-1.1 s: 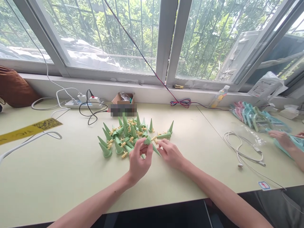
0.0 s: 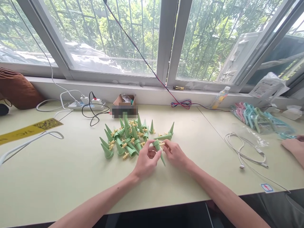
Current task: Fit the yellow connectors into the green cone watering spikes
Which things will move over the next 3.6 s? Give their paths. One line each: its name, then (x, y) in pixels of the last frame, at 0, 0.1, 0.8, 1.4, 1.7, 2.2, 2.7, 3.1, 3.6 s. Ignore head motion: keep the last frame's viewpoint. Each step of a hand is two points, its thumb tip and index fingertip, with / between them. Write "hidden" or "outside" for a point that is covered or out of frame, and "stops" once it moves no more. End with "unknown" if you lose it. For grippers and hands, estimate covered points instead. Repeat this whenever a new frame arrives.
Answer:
left hand: (162, 150)/(159, 145) (162, 150)/(159, 144) (163, 150)/(161, 145) (160, 147)/(157, 139) (160, 148)/(158, 140) (160, 148)/(158, 140) (160, 148)/(159, 138) (160, 149)/(159, 139) (163, 151)/(161, 141)
right hand: (163, 146)/(163, 150) (164, 145)/(163, 148) (165, 142)/(166, 143) (170, 139)/(168, 141) (169, 140)/(167, 142) (166, 143)/(164, 143) (165, 145)/(163, 144) (165, 145)/(162, 144) (166, 143)/(168, 152)

